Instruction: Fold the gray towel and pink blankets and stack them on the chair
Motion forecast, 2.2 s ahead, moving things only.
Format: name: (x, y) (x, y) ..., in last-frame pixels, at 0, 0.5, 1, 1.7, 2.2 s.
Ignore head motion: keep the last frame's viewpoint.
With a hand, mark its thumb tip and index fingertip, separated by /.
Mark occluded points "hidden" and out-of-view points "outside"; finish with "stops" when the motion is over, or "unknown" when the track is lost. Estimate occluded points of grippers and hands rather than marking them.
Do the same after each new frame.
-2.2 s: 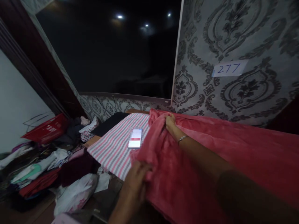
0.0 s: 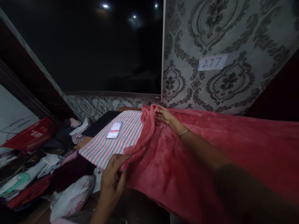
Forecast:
pink fleece blanket: (220, 159) (202, 152) (192, 149) (182, 148) (174, 152)
left hand: (124, 165)/(131, 157) (114, 164)/(115, 162) (109, 164)/(110, 166) (107, 156)/(105, 161) (103, 161)/(102, 161)
right hand: (155, 110)/(155, 106) (140, 117)/(139, 116) unknown

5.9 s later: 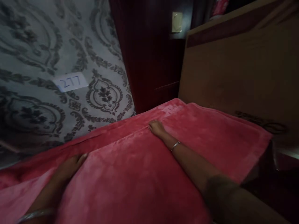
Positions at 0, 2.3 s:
pink fleece blanket: (138, 168) (137, 154)
left hand: (89, 152)/(87, 158) (179, 185)/(182, 171)
right hand: (149, 126)/(149, 127) (249, 135)/(250, 127)

